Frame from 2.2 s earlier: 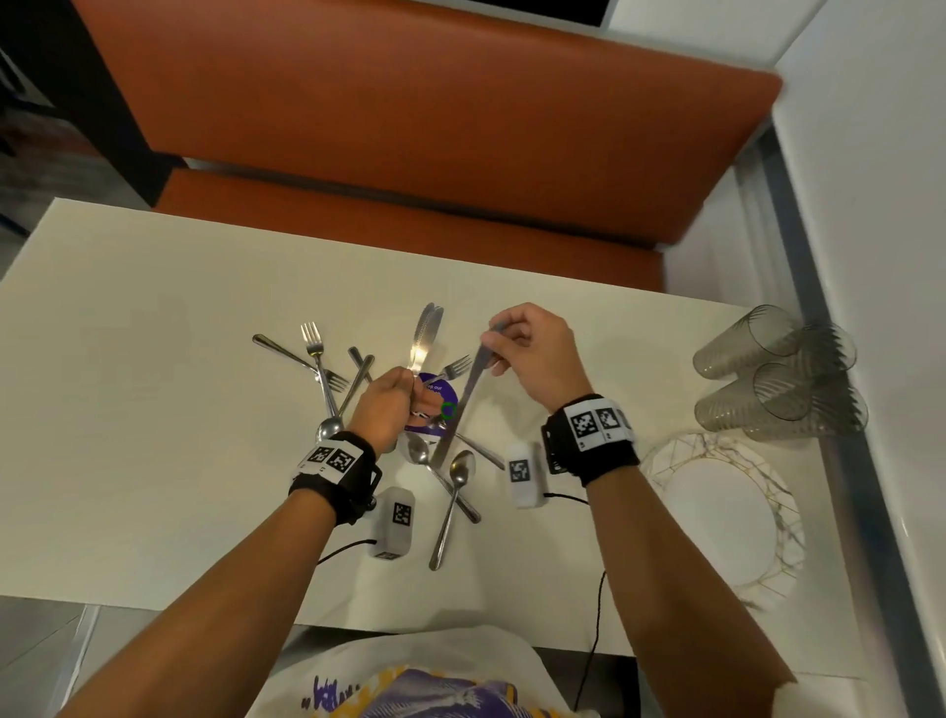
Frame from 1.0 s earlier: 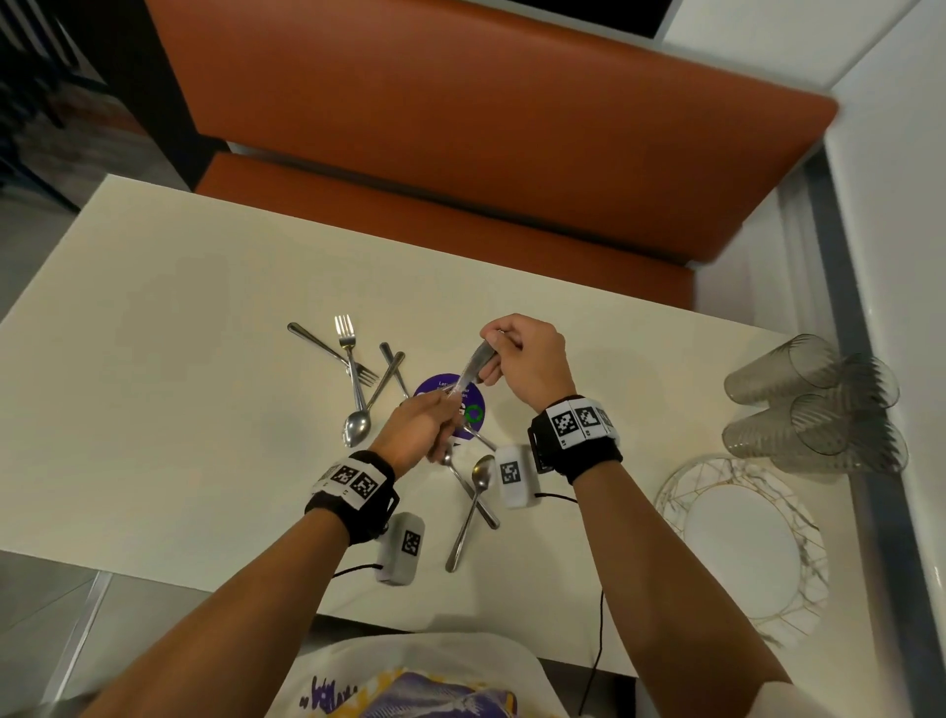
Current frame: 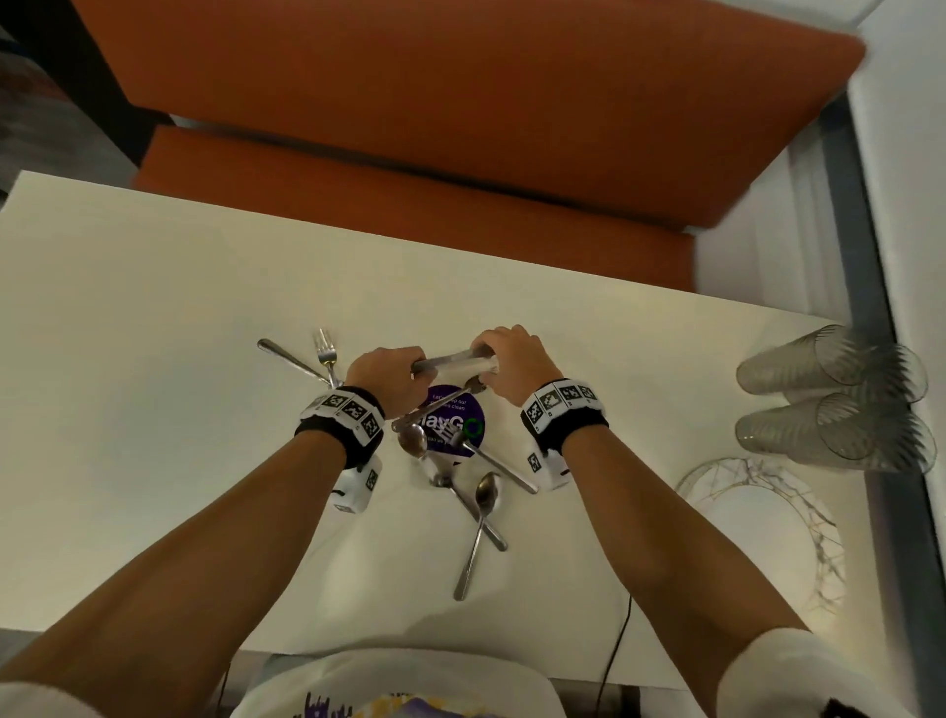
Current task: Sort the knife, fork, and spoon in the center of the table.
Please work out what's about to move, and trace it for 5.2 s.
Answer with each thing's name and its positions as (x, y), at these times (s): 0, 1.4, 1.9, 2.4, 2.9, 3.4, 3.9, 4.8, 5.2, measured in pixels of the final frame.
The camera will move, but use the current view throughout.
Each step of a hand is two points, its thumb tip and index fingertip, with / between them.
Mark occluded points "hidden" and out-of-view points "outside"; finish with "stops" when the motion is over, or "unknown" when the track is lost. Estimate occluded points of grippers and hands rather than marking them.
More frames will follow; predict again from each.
silver table knives: (448, 361) (456, 376) (456, 379) (443, 380) (434, 406) stops
silver spoon: (409, 435) (409, 435) (409, 435) (409, 435) (409, 435) (367, 459) (359, 467) (340, 429) (265, 442)
silver fork: (440, 403) (440, 403) (440, 403) (440, 403) (423, 445) (417, 454) (430, 452) (448, 448) (448, 448)
left hand: (430, 364)/(417, 376) (432, 383)/(429, 371) (424, 387)/(414, 373) (392, 382)/(392, 371) (397, 444)/(398, 420) (350, 469)/(372, 442) (342, 467)/(350, 464) (349, 438)/(365, 451) (264, 472)/(281, 484)
right hand: (484, 375)/(477, 355) (490, 390)/(486, 386) (489, 394)/(486, 385) (489, 397)/(488, 389) (459, 439)/(460, 423) (442, 486)/(446, 457) (405, 467)/(403, 441) (365, 382)/(366, 380) (332, 424)/(320, 419)

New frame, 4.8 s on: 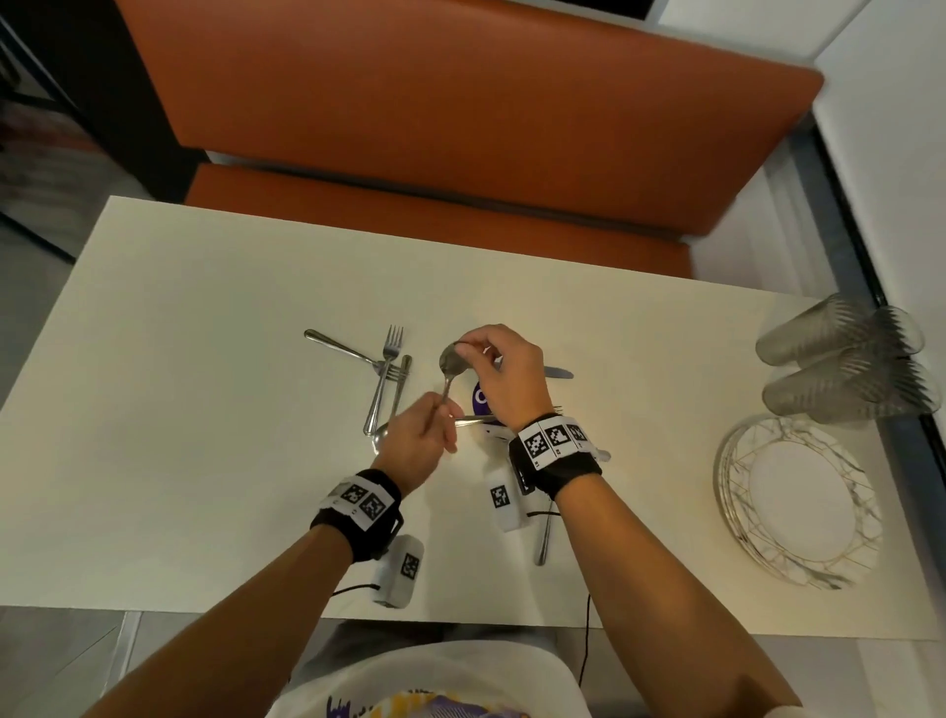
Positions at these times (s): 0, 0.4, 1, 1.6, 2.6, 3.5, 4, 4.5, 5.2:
silver spoon: (445, 388) (365, 413) (317, 410) (422, 388) (464, 407) (482, 416) (509, 393) (537, 403) (537, 432)
silver spoon: (396, 400) (396, 400) (406, 432) (442, 393) (493, 417) hidden hidden hidden hidden
silver spoon: (534, 464) (534, 464) (534, 464) (534, 464) (534, 464) (512, 456) (535, 418) (531, 415) hidden
left hand: (442, 404)/(456, 415) (356, 446)/(374, 455) (312, 434)/(332, 440) (413, 408)/(432, 414) (451, 426)/(464, 443) (469, 437)/(489, 445) (498, 411)/(516, 413) (525, 411)/(550, 419) (520, 450)/(539, 458)
right hand: (464, 346)/(463, 346) (421, 395)/(409, 392) (397, 436)/(393, 434) (441, 389)/(449, 391) (532, 387)/(523, 382) (510, 454)/(514, 450) (553, 375)/(560, 368) (556, 370)/(555, 361) (560, 474)/(589, 463)

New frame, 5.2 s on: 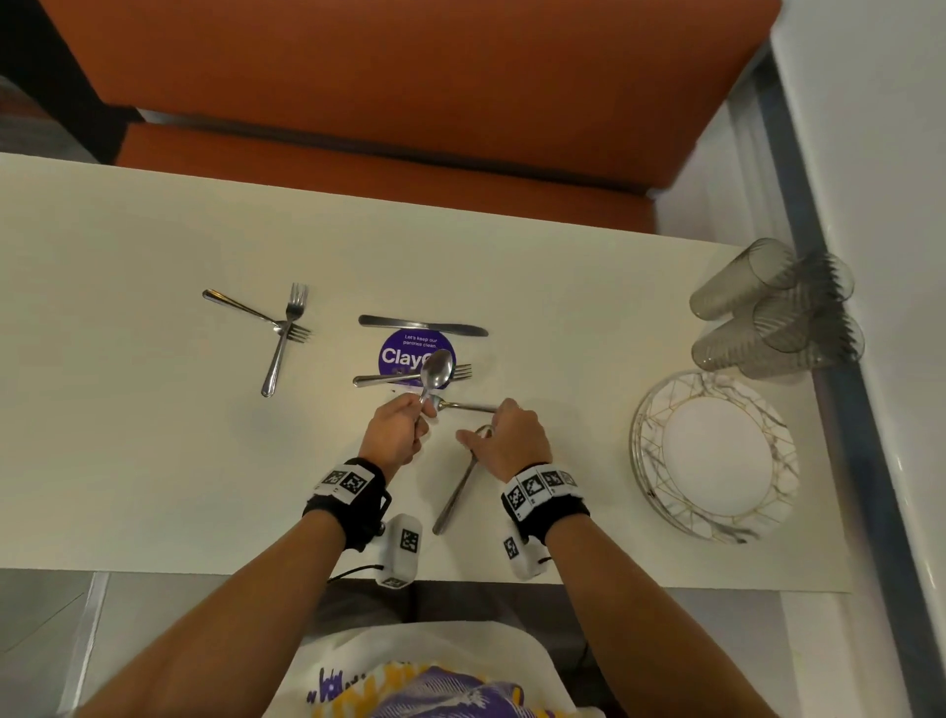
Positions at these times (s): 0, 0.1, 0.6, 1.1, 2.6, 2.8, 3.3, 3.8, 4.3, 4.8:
silver spoon: (429, 389) (433, 392) (436, 396) (458, 409) (442, 351) stops
silver spoon: (461, 483) (462, 482) (494, 434) (459, 427) hidden hidden hidden hidden hidden hidden
silver fork: (411, 376) (411, 376) (411, 376) (411, 376) (411, 376) (411, 376) (424, 358) (421, 348) (397, 338) (366, 368)
silver fork: (470, 407) (470, 407) (470, 407) (470, 407) (470, 407) (470, 407) (470, 407) (470, 407) (470, 407) (447, 406)
left hand: (415, 408)/(434, 416) (419, 412)/(437, 422) (427, 416)/(444, 427) (449, 418)/(470, 424) (399, 348)/(408, 343) (397, 353)/(407, 345) (394, 356)/(401, 341) (404, 345)/(417, 328) (400, 348)/(415, 365) (371, 375)/(390, 384)
right hand: (460, 432)/(496, 422) (457, 443)/(493, 422) (498, 396)/(499, 377) (476, 386)/(490, 375) (487, 351)/(486, 352) (484, 353)/(484, 356) (474, 370)/(479, 375) (463, 358)/(459, 363) (459, 341)/(461, 343) (467, 417)/(467, 414)

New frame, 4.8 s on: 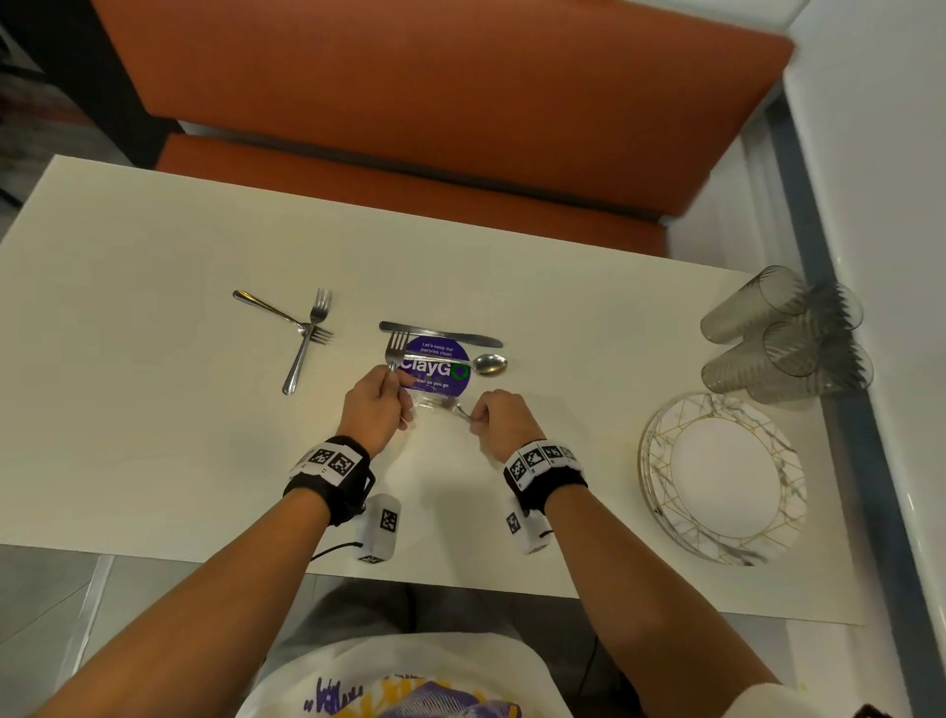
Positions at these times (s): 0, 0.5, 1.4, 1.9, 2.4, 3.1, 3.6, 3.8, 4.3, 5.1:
silver fork: (390, 367) (432, 370) (340, 357) (221, 323) (237, 307) (273, 317) (244, 323) (233, 324) (245, 272) (331, 330)
silver fork: (461, 412) (442, 376) hidden hidden hidden hidden hidden hidden hidden hidden
silver fork: (306, 340) (306, 340) (306, 340) (306, 339) (326, 322) (282, 317) hidden hidden hidden hidden
silver fork: (282, 315) (282, 315) (282, 315) (282, 315) (282, 315) (282, 315) (289, 318) (292, 320) (298, 311) (337, 328)
left hand: (390, 377)/(408, 388) (433, 380)/(452, 391) (344, 363)/(362, 373) (226, 334)/(241, 345) (241, 317)/(260, 331) (273, 320)/(292, 331) (242, 331)/(252, 340) (234, 330)/(239, 341) (240, 274)/(257, 295) (325, 324)/(340, 345)
right hand: (480, 424)/(479, 422) (447, 377)/(447, 375) (362, 328)/(372, 330) (294, 314)/(323, 330) (318, 312)/(327, 326) (309, 304)/(308, 299) (321, 324)/(332, 322) (320, 337)/(337, 335) (332, 308)/(339, 307) (363, 299)/(357, 281)

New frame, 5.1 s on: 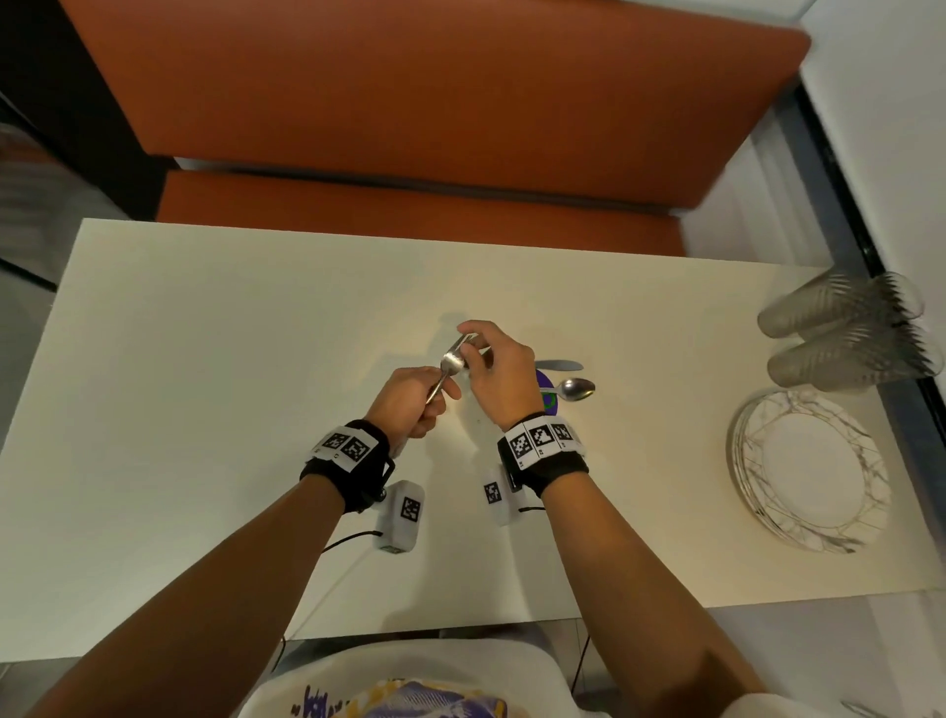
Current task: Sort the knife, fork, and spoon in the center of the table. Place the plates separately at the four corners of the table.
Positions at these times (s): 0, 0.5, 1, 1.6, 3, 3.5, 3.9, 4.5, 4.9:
silver fork: (440, 382) (467, 374) (491, 397) (554, 421) (576, 423) stops
white marbled plate with gold lines: (811, 469) (811, 469) (811, 469) (811, 469) (811, 469) (807, 467) (793, 465) (774, 463) (768, 421)
left hand: (435, 377)/(454, 396) (453, 387)/(459, 408) (450, 416)/(455, 404) (503, 428)/(502, 415) (668, 421)/(679, 421) (784, 457)/(743, 420) (763, 475)/(734, 435) (762, 424)/(748, 407) (729, 369)/(749, 389)
right hand: (470, 347)/(462, 329) (477, 352)/(469, 352) (534, 377)/(528, 374) (586, 425)/(579, 416) (745, 447)/(738, 440) (855, 502)/(892, 491) (851, 488)/(884, 493) (852, 476)/(867, 482) (855, 436)/(852, 449)

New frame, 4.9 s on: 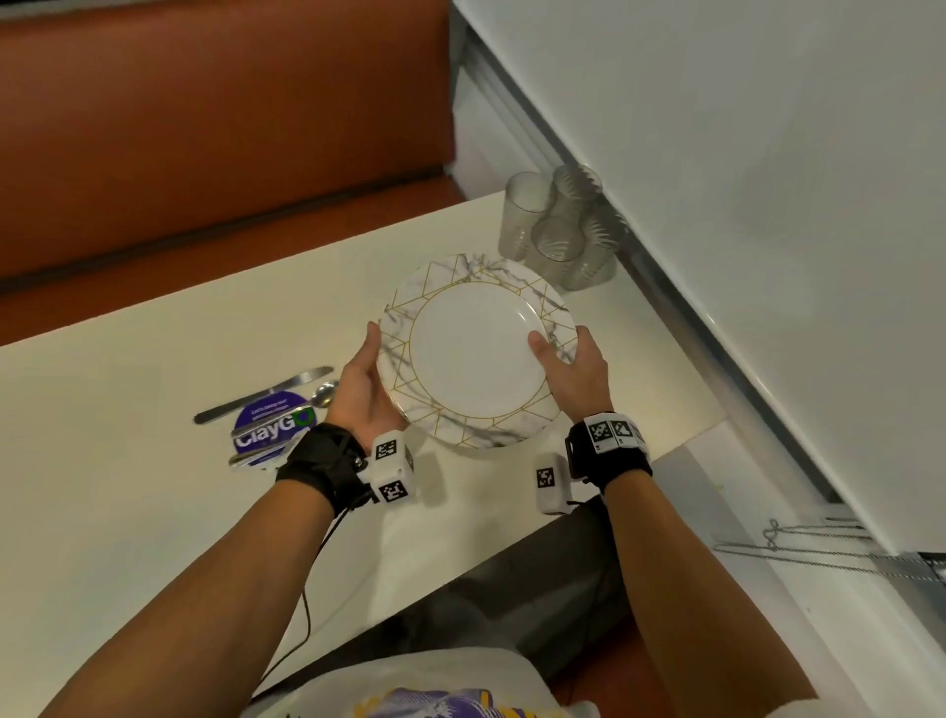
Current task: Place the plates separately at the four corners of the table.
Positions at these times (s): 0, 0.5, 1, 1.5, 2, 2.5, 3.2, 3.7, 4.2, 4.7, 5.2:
white marbled plate with gold lines: (476, 349) (252, 388) (305, 284) (381, 299) (382, 304) (366, 296) stops
white marbled plate with gold lines: hidden hidden (84, 421) (120, 404) (149, 389) (185, 388) (282, 413) (432, 483) (441, 486) (441, 485) (426, 509)
stack of white marbled plates: hidden hidden hidden hidden hidden hidden (172, 477) (177, 550) (200, 546) (201, 545) (182, 544)
left hand: (379, 327)/(426, 332) (68, 400)/(161, 386) outside/(74, 446) outside/(78, 464) (34, 420)/(105, 445) (73, 411)/(140, 440) (45, 502)/(122, 510) (29, 574)/(106, 579) (48, 578)/(121, 582) (61, 570)/(128, 574) (29, 563)/(115, 553)
right hand: (535, 333)/(554, 341) (293, 360)/(328, 348) (353, 266)/(362, 261) (417, 299)/(436, 295) (418, 314)/(441, 322) (398, 289)/(418, 271) (360, 369)/(382, 345) (490, 471)/(512, 466) (489, 477)/(524, 466) (498, 474)/(533, 466) (266, 488)/(287, 474)

